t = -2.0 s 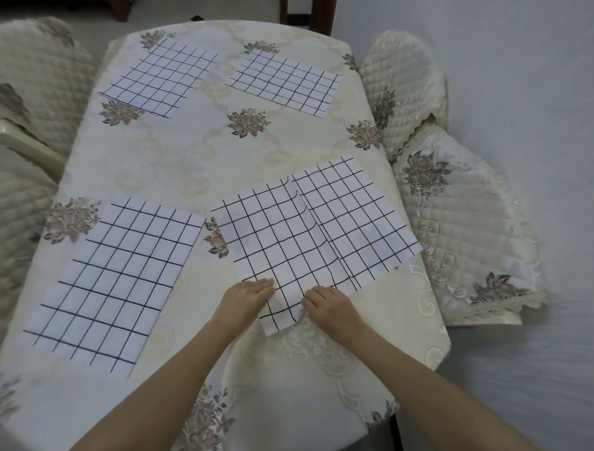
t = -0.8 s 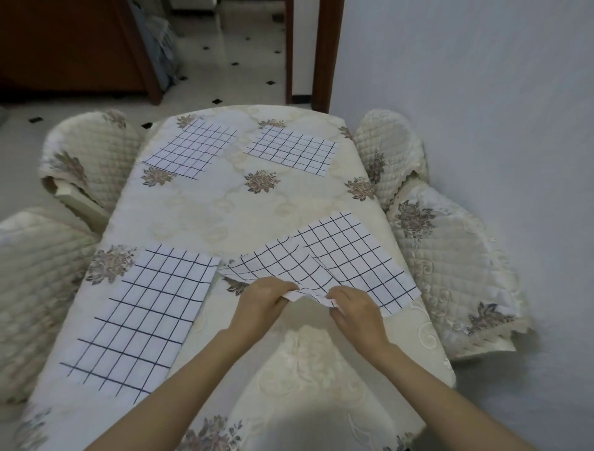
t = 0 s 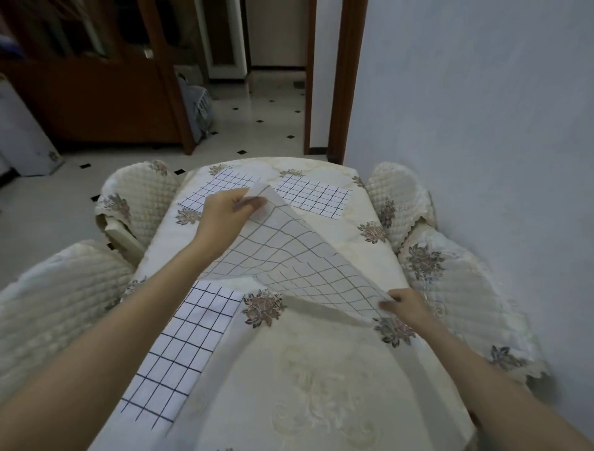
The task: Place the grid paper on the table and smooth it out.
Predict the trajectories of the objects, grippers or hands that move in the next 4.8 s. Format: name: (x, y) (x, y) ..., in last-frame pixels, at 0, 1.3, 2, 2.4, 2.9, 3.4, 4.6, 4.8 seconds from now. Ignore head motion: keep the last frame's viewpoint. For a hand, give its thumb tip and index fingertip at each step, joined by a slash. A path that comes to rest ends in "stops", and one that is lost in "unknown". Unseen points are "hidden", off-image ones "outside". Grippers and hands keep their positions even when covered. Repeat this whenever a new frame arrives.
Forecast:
white grid-patterned sheet: (292, 262) (283, 264) (302, 275) (306, 296) (306, 303) (302, 314) (284, 294) (294, 283)
left hand: (263, 198)/(263, 205) (197, 214)/(194, 223) (264, 232)/(281, 241) (295, 239)/(316, 241) (293, 235)/(314, 238) (291, 233)/(305, 249) (250, 250)/(262, 250) (245, 244)/(258, 246)
right hand: (379, 304)/(395, 310) (381, 217)/(383, 226) (324, 234)/(332, 242) (299, 241)/(298, 243) (299, 241)/(294, 238) (302, 262)/(283, 241) (341, 261)/(342, 259) (352, 247)/(345, 244)

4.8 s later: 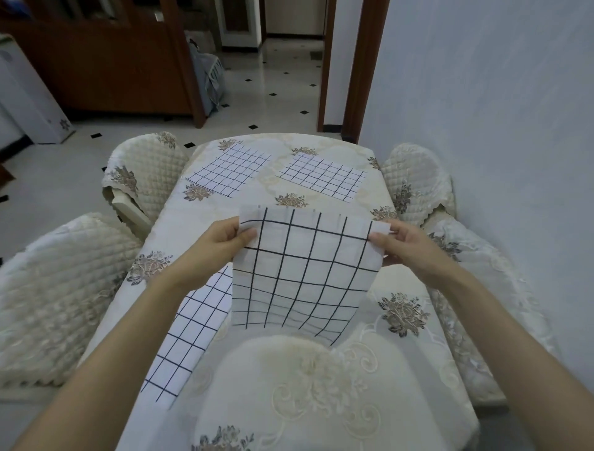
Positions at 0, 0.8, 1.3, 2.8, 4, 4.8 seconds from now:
white grid-patterned sheet: (304, 272) (399, 288) (360, 282) (346, 320) (357, 316) (354, 315)
left hand: (254, 229)/(268, 231) (371, 251)/(367, 199) (355, 221)/(328, 227) (281, 288)/(281, 289) (273, 266)/(289, 281) (342, 284)/(341, 263)
right hand: (369, 237)/(361, 233) (370, 236)/(372, 238) (399, 300)/(398, 295) (399, 286)/(402, 290) (400, 258)/(384, 267) (407, 349)/(409, 349)

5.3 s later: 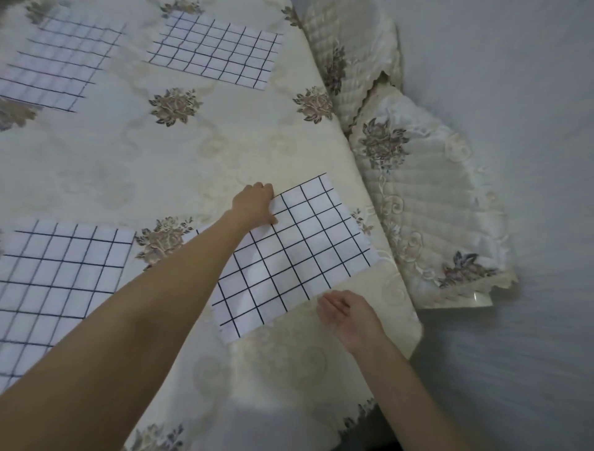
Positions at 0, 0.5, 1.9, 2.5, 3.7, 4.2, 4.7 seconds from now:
white grid-patterned sheet: (283, 256) (292, 258) (265, 265) (262, 265) (259, 258) (261, 256) (262, 249)
left hand: (276, 221)/(267, 196) (292, 212)/(288, 206) (216, 240)/(209, 243) (219, 241)/(211, 239) (208, 255)/(201, 260) (207, 260)/(203, 263) (207, 249)/(202, 254)
right hand: (331, 295)/(326, 296) (318, 295)/(319, 296) (308, 237)/(320, 236) (318, 263)/(328, 263) (307, 240)/(300, 235) (292, 224)/(301, 218) (305, 229)/(310, 219)

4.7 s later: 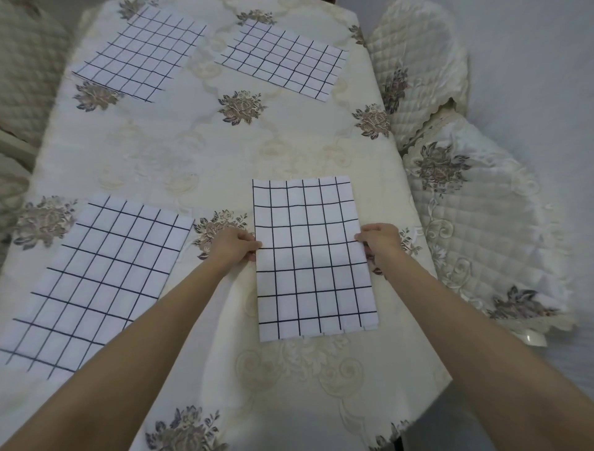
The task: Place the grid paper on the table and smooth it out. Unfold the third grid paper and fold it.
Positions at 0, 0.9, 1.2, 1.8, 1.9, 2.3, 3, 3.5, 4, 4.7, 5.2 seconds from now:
white grid-patterned sheet: (311, 254) (330, 251) stops
left hand: (259, 246)/(254, 249) (280, 242)/(275, 245) (282, 241)/(277, 245) (284, 239)/(279, 246) (276, 234)/(272, 240) (321, 257)/(317, 236) (325, 211)/(316, 196) (318, 265)/(311, 246) (313, 289)/(308, 276) outside outside
right hand: (354, 240)/(360, 231) (373, 237)/(380, 229) (374, 238)/(381, 229) (379, 234)/(384, 229) (384, 229)/(385, 226) (341, 247)/(345, 224) (335, 206)/(340, 191) (341, 260)/(341, 236) (365, 282)/(351, 281) (209, 321)/(168, 333) (110, 323)/(71, 341)

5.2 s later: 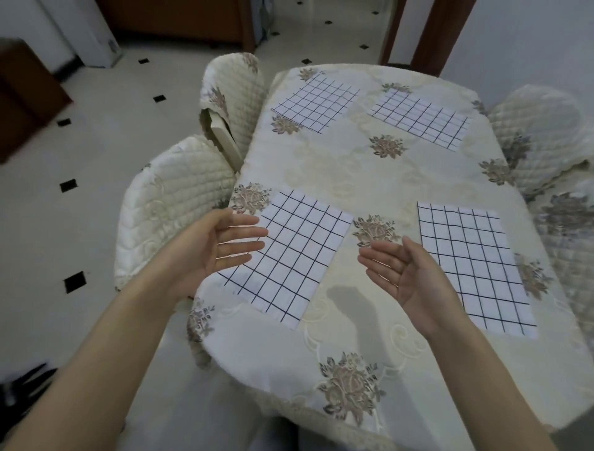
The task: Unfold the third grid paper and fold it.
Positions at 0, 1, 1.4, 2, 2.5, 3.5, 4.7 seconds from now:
white grid-patterned sheet: (286, 253) (286, 253) (286, 253) (286, 252) (290, 256) (311, 243) (307, 233)
left hand: (232, 211)/(258, 222) (241, 210)/(249, 218) (291, 253)/(308, 252) (315, 270)/(334, 266) (321, 269)/(328, 268) (288, 212)/(287, 212) (277, 210)/(271, 206)
right hand: (402, 238)/(371, 245) (334, 255)/(316, 251) (326, 289)/(319, 286) (302, 291)/(309, 296) (324, 288)/(327, 285) (340, 266)/(351, 269) (347, 249)/(354, 247)

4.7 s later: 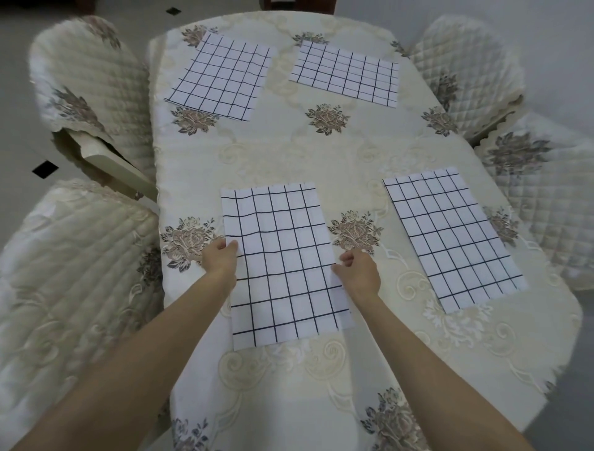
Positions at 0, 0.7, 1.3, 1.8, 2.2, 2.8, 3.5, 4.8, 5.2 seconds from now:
left hand: (234, 244)/(227, 248) (233, 248)/(223, 237) (263, 234)/(264, 219) (267, 230)/(259, 210) (257, 271)/(253, 252) (264, 329)/(262, 303) (271, 308)/(262, 286) (271, 344)/(268, 329) outside
right hand: (335, 265)/(341, 259) (339, 265)/(341, 259) (270, 221)/(274, 205) (266, 217)/(268, 195) (281, 254)/(285, 237) (306, 307)/(314, 275) (302, 289)/(308, 268) (304, 332)/(309, 312) (138, 361)/(112, 374)

